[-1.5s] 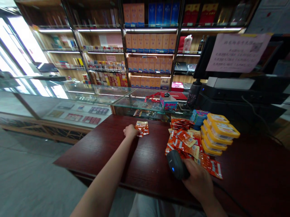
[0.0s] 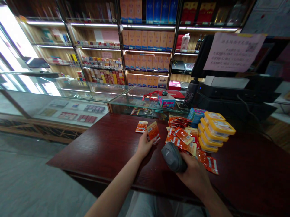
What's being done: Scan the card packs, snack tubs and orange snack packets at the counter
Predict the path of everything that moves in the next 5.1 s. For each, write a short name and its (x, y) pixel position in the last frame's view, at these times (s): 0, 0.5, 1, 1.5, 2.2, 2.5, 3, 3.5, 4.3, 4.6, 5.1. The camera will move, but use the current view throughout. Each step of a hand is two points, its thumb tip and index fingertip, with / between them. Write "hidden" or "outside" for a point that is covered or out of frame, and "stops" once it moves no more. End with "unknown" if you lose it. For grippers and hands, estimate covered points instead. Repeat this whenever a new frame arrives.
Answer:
handheld barcode scanner: (174, 157) (172, 160) (173, 160) (173, 160) (181, 152) (178, 154) (178, 153) (174, 157) (171, 159) stops
orange snack packet: (153, 130) (172, 123) (176, 120) hidden hidden hidden hidden hidden hidden hidden hidden
orange snack packet: (141, 127) (141, 127) (141, 127) (144, 123) (154, 131) (155, 131) (155, 131) (154, 129) (178, 121) (179, 120) hidden
left hand: (158, 139)/(154, 131) (171, 130)/(168, 129) (171, 128)/(172, 127) (144, 128)/(139, 125) (158, 138)/(156, 133) (158, 138)/(157, 133) (158, 138)/(157, 133) (159, 136)/(155, 131) (178, 127)/(177, 127) (176, 126)/(176, 125) (160, 134)/(161, 134)
right hand: (178, 165)/(176, 159) (182, 165)/(177, 160) (184, 165)/(178, 160) (183, 165)/(178, 161) (178, 160)/(178, 149) (173, 162)/(173, 155) (173, 161)/(173, 155) (181, 165)/(177, 158) (181, 165)/(177, 160) (181, 165)/(177, 159) (182, 167)/(176, 158)

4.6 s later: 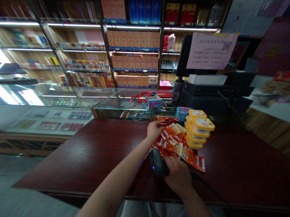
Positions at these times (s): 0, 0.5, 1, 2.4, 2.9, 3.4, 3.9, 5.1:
handheld barcode scanner: (158, 163) (159, 163) (165, 162) (164, 163) (154, 141) (152, 141) (156, 143) (159, 147)
orange snack packet: hidden hidden hidden (144, 123) (137, 126) (137, 125) (139, 126) (128, 129)
left hand: (163, 128)/(163, 127) (146, 138)/(148, 138) (150, 132)/(152, 130) (144, 126)/(141, 129) (141, 134)/(140, 133) (142, 135)/(142, 134) (142, 135)/(142, 135) (123, 132)/(123, 130)
right hand: (168, 168)/(164, 163) (169, 170)/(163, 161) (174, 168)/(169, 160) (173, 170)/(167, 162) (148, 147)/(151, 146) (143, 147)/(146, 145) (147, 148)/(151, 150) (155, 157)/(156, 154)

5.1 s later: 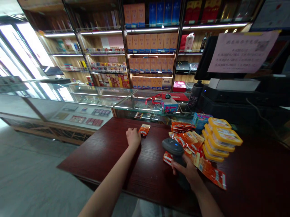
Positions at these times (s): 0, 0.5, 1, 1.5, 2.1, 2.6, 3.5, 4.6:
handheld barcode scanner: (175, 153) (174, 154) (181, 150) (181, 151) (185, 152) stops
orange snack packet: (144, 130) (136, 123) stops
orange snack packet: hidden hidden hidden (173, 124) (162, 128) (166, 129) (144, 124) (141, 124)
left hand: (140, 132)/(139, 130) (142, 131)/(141, 128) (169, 124)/(170, 124) (177, 123)/(174, 124) (162, 136)/(158, 138) (163, 138)/(160, 141) (142, 124)/(142, 126) (170, 125)/(169, 128)
right hand: (172, 162)/(172, 158) (171, 164)/(172, 163) (178, 159)/(178, 158) (179, 159)/(178, 158) (179, 161)/(180, 160) (180, 159)/(180, 156) stops

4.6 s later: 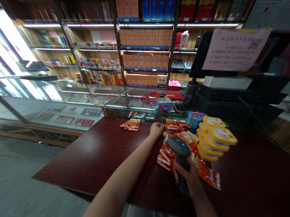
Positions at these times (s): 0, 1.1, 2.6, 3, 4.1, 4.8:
handheld barcode scanner: (180, 154) (182, 155) (180, 155) (180, 155) (198, 152) (190, 154)
orange snack packet: hidden (159, 129) (138, 125) (137, 123) (135, 124) (135, 124)
orange snack packet: hidden hidden hidden hidden (180, 124) (160, 124)
left hand: (164, 125)/(164, 128) (158, 137)/(157, 133) (139, 129)/(139, 125) (144, 131)/(142, 127) (181, 121)/(176, 125) (162, 133)/(157, 135)
right hand: (175, 163)/(175, 157) (175, 163)/(175, 157) (174, 164)/(173, 157) (174, 163)/(174, 157) (191, 157)/(191, 153) (185, 163)/(185, 157)

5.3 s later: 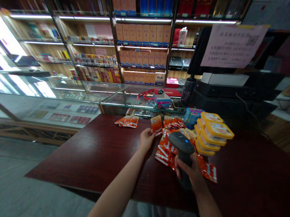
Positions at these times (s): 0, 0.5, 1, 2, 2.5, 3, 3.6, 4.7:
orange snack packet: (157, 125) (157, 124) (150, 124) (135, 121) (136, 121) (136, 121) (136, 121) hidden
orange snack packet: hidden hidden hidden hidden (167, 120) (163, 118) (159, 124) hidden
left hand: (156, 134)/(153, 136) (156, 134)/(154, 136) (145, 127)/(142, 127) (147, 128)/(145, 124) (167, 121)/(164, 124) (163, 121)/(158, 124) (157, 133)/(155, 135) unknown
right hand: (176, 159)/(175, 156) (173, 163)/(173, 157) (175, 160)/(176, 156) (177, 161)/(177, 155) (179, 160)/(179, 157) (179, 161)/(178, 156) stops

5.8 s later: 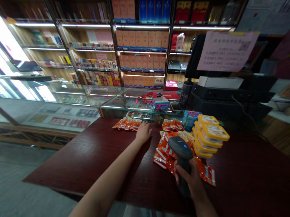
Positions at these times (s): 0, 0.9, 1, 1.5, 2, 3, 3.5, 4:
orange snack packet: hidden (157, 122) (157, 124) (157, 127) (157, 127) (139, 125) (137, 124) (137, 124)
left hand: (151, 130)/(151, 125) (159, 129)/(154, 131) (159, 133)/(153, 135) (157, 136)/(153, 139) (157, 135)/(153, 137) (147, 133)/(145, 129) (150, 131)/(148, 127) (172, 124)/(170, 124)

